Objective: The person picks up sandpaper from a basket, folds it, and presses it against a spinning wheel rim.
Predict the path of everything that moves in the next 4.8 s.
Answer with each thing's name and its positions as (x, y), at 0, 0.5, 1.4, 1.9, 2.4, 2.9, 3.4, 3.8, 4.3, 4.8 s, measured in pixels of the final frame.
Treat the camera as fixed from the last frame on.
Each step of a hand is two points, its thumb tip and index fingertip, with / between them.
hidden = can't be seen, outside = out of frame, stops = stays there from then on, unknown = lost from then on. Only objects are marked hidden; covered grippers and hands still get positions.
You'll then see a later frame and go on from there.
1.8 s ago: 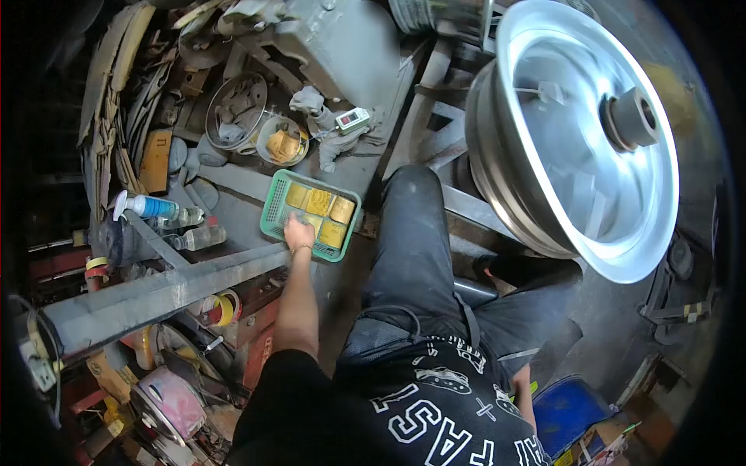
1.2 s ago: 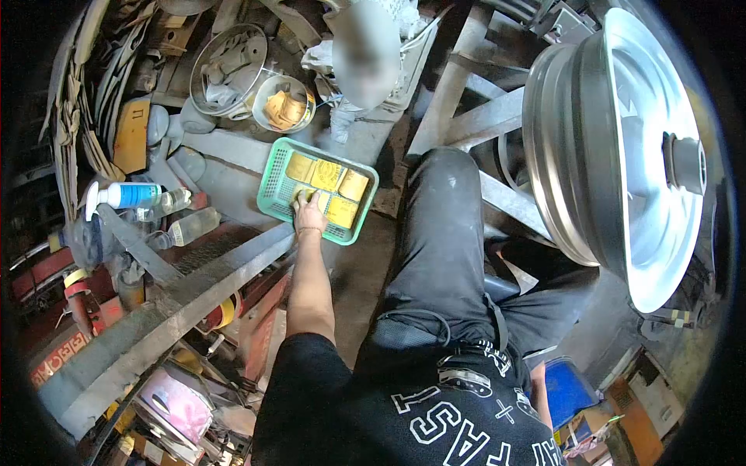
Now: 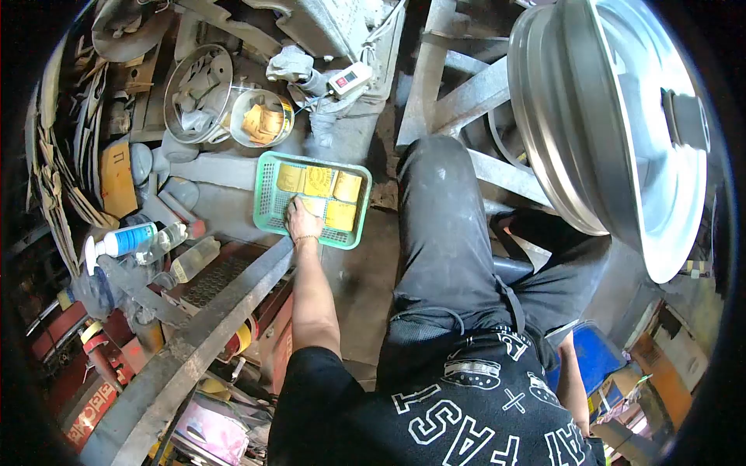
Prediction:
yellow-backed dark sandpaper piece: (310, 209) (309, 210) (305, 207) (256, 201) (658, 359) (642, 379) (647, 362) (648, 359) (644, 353) (642, 359)
left hand: (313, 216)/(298, 198) (311, 216)/(296, 194) (307, 215)/(301, 200) (250, 209)/(241, 209) (604, 332)/(626, 331) (613, 381)/(632, 330) (612, 353)/(624, 322) (613, 348)/(619, 325) (611, 342)/(616, 321) (610, 343)/(613, 331)
right hand: (557, 319)/(557, 308) (556, 318)/(556, 307) (553, 317)/(553, 306) (590, 314)/(584, 318) (617, 329)/(599, 319) (611, 361)/(619, 342) (620, 353)/(630, 322) (620, 350)/(631, 319) (615, 341)/(624, 311) (608, 345)/(611, 317)

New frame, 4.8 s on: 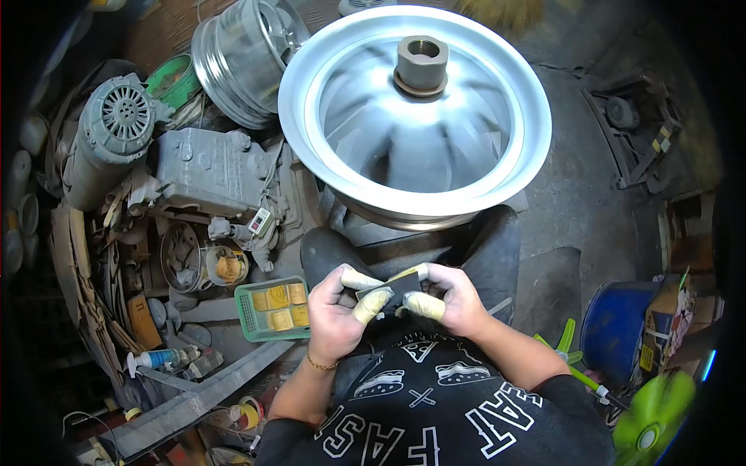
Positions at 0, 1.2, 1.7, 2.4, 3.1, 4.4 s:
yellow-backed dark sandpaper piece: (396, 289) (407, 273) (413, 278) (418, 273) (423, 286) (405, 290)
left hand: (386, 296)/(376, 287) (392, 289)/(388, 285) (400, 286)/(394, 281) (402, 287)/(396, 277) (422, 303)/(411, 292) (402, 299)/(393, 292)
right hand: (405, 300)/(396, 279) (406, 302)/(409, 293) (430, 278)/(428, 273) (417, 299)/(427, 294) (447, 300)/(445, 283) (428, 304)/(435, 293)

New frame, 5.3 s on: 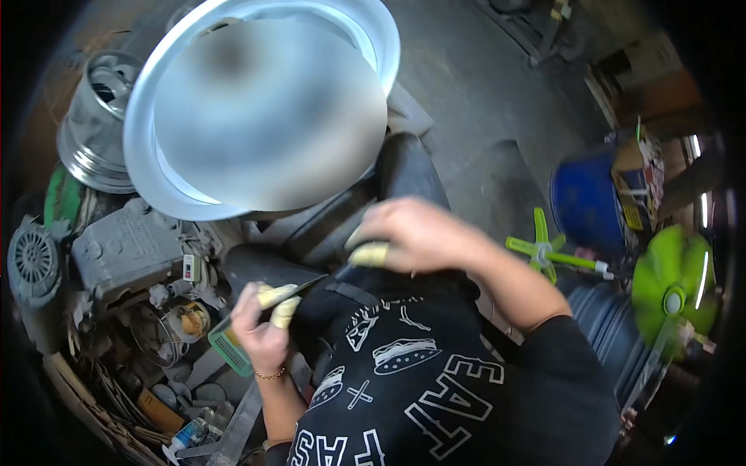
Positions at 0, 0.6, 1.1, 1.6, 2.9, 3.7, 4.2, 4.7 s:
yellow-backed dark sandpaper piece: (297, 289) (292, 268) (284, 277) (287, 275) (346, 232) (325, 261) (316, 246) (325, 248)
thin gray strip: (437, 239) (435, 239) (483, 173) (424, 172) hidden hidden hidden hidden
left hand: (296, 298)/(287, 287) (287, 282)/(280, 275) (282, 291)/(275, 289) (284, 287)/(279, 285) (321, 251)/(315, 229) (341, 272)/(322, 261) (326, 262)/(304, 271) (331, 257)/(310, 277)
right hand: (364, 260)/(362, 247) (444, 242)/(446, 230) (492, 170)/(500, 167) (435, 170)/(442, 172) (385, 243)/(370, 222) (357, 250)/(352, 235) (353, 246)/(351, 231) (350, 249)/(347, 233)

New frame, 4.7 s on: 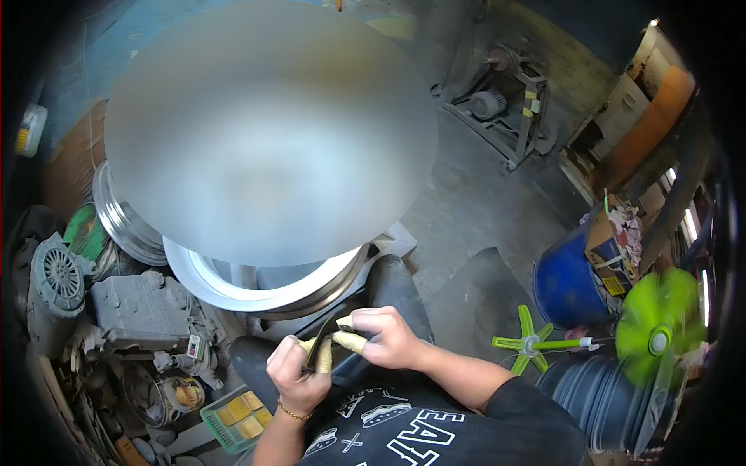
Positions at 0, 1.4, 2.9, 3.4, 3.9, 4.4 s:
yellow-backed dark sandpaper piece: (323, 338) (315, 341) (283, 309) (296, 268) (310, 276) (311, 274)
left hand: (327, 344)/(311, 355) (307, 358)/(299, 347) (273, 328)/(264, 313) (281, 290)/(283, 272) (298, 305)/(298, 293) (299, 301)/(295, 293)
right hand: (339, 340)/(338, 330) (383, 292)/(377, 278) (397, 294)/(403, 290) (385, 198)/(375, 184) (344, 272)/(335, 263) (344, 270)/(337, 260)

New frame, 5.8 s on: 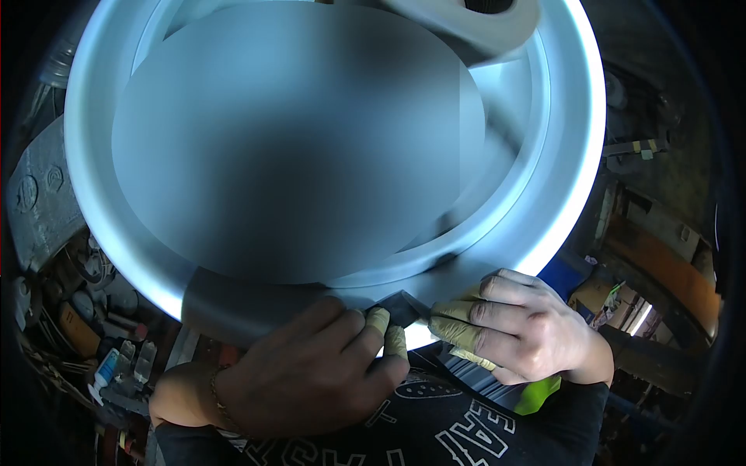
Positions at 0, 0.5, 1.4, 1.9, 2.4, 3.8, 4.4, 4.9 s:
yellow-backed dark sandpaper piece: (402, 309) (399, 306) (393, 301) (391, 299) (392, 299) (397, 300) (414, 308) (417, 311)
left hand: (374, 364)/(382, 352) (369, 359)/(375, 350) (370, 357)/(378, 343) (368, 355)/(375, 337) (369, 353)/(373, 340) (374, 354)/(381, 337) (386, 360)/(395, 345) (385, 369)/(394, 355)
right hand: (475, 360)/(446, 327) (472, 351)/(464, 333) (466, 346)/(452, 325) (457, 341)/(453, 325) (460, 341)/(452, 324) (467, 342)/(453, 321) (484, 355)/(476, 333) (488, 363)/(487, 342)

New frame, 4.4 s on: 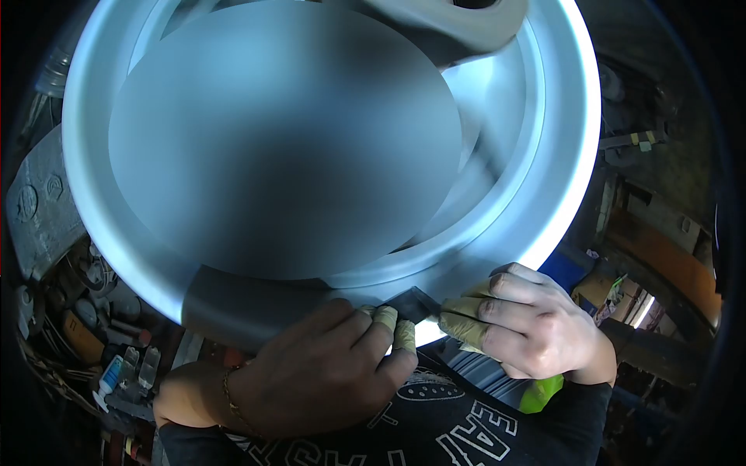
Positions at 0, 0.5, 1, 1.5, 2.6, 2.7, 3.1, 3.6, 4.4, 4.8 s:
yellow-backed dark sandpaper piece: (411, 306) (415, 310) (397, 303) (390, 302) (384, 298) (383, 298) (383, 298) (395, 299) (411, 303) (420, 308)
left hand: (384, 359)/(393, 344) (384, 369)/(393, 354) (370, 355)/(381, 334) (367, 358)/(374, 337) (365, 358)/(369, 337) (364, 357)/(368, 336) (365, 358)/(369, 337) (375, 357)/(378, 336) (385, 354)/(394, 331) (391, 357)/(399, 337)
right hand: (484, 353)/(475, 330) (488, 361)/(487, 340) (469, 349)/(454, 325) (461, 347)/(449, 326) (455, 341)/(449, 322) (454, 340)/(448, 321) (455, 340)/(449, 322) (465, 344)/(451, 322) (478, 352)/(463, 329) (486, 358)/(483, 341)

